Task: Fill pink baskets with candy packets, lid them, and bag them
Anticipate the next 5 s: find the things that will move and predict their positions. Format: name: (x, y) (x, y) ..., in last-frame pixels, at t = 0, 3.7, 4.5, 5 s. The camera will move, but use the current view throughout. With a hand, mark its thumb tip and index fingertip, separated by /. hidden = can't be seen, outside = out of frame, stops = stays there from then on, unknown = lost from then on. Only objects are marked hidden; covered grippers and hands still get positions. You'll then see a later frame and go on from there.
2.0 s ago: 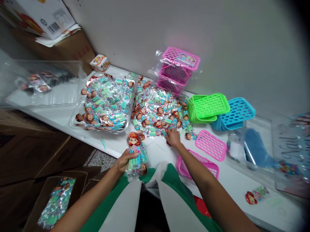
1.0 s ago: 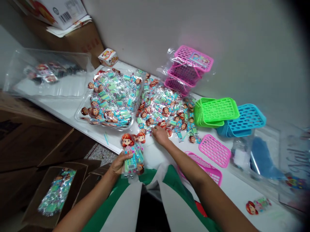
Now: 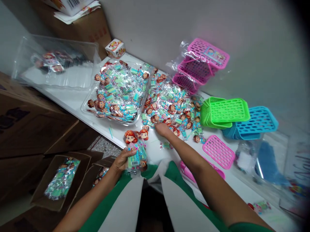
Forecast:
bundle of mermaid candy packets: (136, 153) (155, 146) (156, 149) (126, 153)
mermaid candy packet: (166, 145) (171, 146) (173, 151) (142, 146)
left hand: (137, 152)/(140, 146) (157, 145)/(158, 142) (160, 153)/(162, 146) (125, 152)/(130, 148)
right hand: (157, 128)/(156, 128) (177, 145)/(176, 143) (165, 149)/(165, 147) (169, 145)/(169, 143)

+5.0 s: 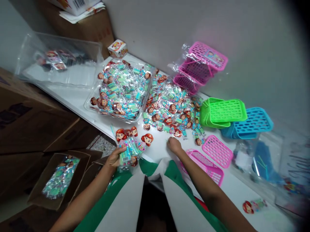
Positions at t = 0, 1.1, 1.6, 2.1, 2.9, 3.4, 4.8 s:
bundle of mermaid candy packets: (128, 150) (82, 161) (120, 146) (165, 146) (169, 151) (170, 146) (167, 148)
loose green candy sticks: (113, 130) hidden (166, 144) hidden hidden hidden hidden
mermaid candy packet: (144, 143) (97, 145) (139, 140) (182, 144) hidden hidden hidden
left hand: (128, 148)/(131, 145) (77, 163)/(84, 156) (119, 147)/(125, 137) (165, 143)/(166, 139) (175, 148)/(176, 143) (173, 147)/(175, 142) (170, 146)/(171, 141)
right hand: (169, 143)/(170, 142) (116, 132)/(117, 132) (167, 140)/(169, 142) (264, 147)/(260, 152) (176, 137)/(173, 142) unknown

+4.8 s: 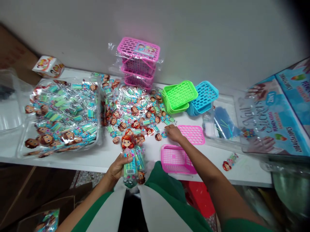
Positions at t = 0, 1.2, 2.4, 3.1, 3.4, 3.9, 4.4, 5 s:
bundle of mermaid candy packets: (133, 160) (126, 162) (123, 164) (127, 162) (127, 158) (127, 158) (127, 162) (127, 169)
left hand: (133, 159)/(137, 150) (124, 159)/(129, 151) (123, 163)/(128, 154) (128, 163)/(133, 152) (125, 154)/(129, 148) (124, 154)/(128, 149) (126, 157)/(131, 149) (128, 168)/(131, 153)
right hand: (167, 133)/(165, 130) (162, 142)/(161, 143) (152, 131)/(149, 129) (138, 135)/(137, 135) (155, 124)/(158, 127) (154, 124)/(155, 123) (138, 138)/(138, 140) (124, 175)/(130, 150)

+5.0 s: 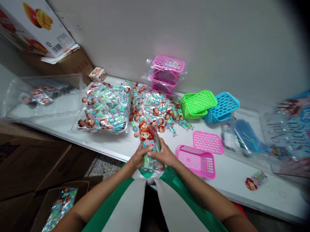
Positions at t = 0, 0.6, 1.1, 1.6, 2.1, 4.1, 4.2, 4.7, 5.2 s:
bundle of mermaid candy packets: (151, 150) (150, 152) (148, 153) (151, 157) (152, 156) (162, 149) (165, 148) (167, 152) (169, 155)
left hand: (152, 148)/(154, 139) (147, 150)/(155, 147) (146, 151)/(153, 147) (149, 159)/(155, 148) (153, 158)/(158, 146) (160, 139)/(157, 133) (163, 140)/(159, 133) (159, 134)/(164, 131) (164, 134)/(164, 128)
right hand: (149, 153)/(154, 137) (160, 162)/(157, 151) (175, 148)/(173, 144) (172, 135)/(170, 134) (166, 136)/(160, 136) (159, 153)/(156, 145) (163, 153)/(158, 145) (169, 157)/(161, 149) (169, 159)/(160, 151)

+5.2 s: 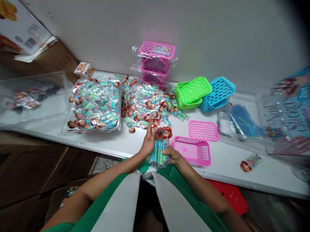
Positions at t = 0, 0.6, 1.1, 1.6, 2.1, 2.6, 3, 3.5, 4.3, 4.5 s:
bundle of mermaid candy packets: (161, 148) (203, 145) (184, 145) (184, 147) (184, 147) (183, 147) (184, 147) (190, 147) (186, 146) (187, 146)
left hand: (154, 128)/(155, 121) (178, 146)/(173, 146) (174, 145)/(172, 145) (174, 142)/(173, 142) (175, 142)/(172, 142) (174, 143)/(172, 143) (174, 143)/(172, 143) (182, 147)/(185, 144) (181, 147)/(183, 143) (183, 147)/(184, 141)
right hand: (161, 152)/(154, 144) (202, 150)/(198, 142) (189, 147)/(185, 139) (186, 156)/(184, 137) (184, 155)/(184, 139) (181, 142)/(179, 138) (186, 153)/(187, 149) (207, 148)/(204, 145) (188, 146)/(187, 141) (192, 146)/(189, 142)

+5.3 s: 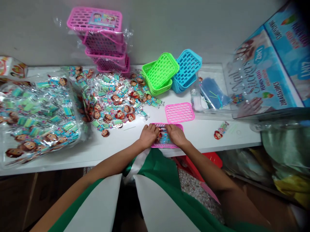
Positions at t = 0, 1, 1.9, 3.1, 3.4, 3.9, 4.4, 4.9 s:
small bunch of cartoon candy packets: hidden (142, 114) hidden (119, 127) (120, 129) (118, 132) (112, 134) (97, 141)
left hand: (158, 133)/(158, 132) (161, 136)/(161, 134) (114, 140)/(116, 140) (122, 126)/(122, 125) (123, 128)/(123, 127) (121, 131)/(121, 129) (113, 132)/(109, 127) (101, 142)/(103, 137)

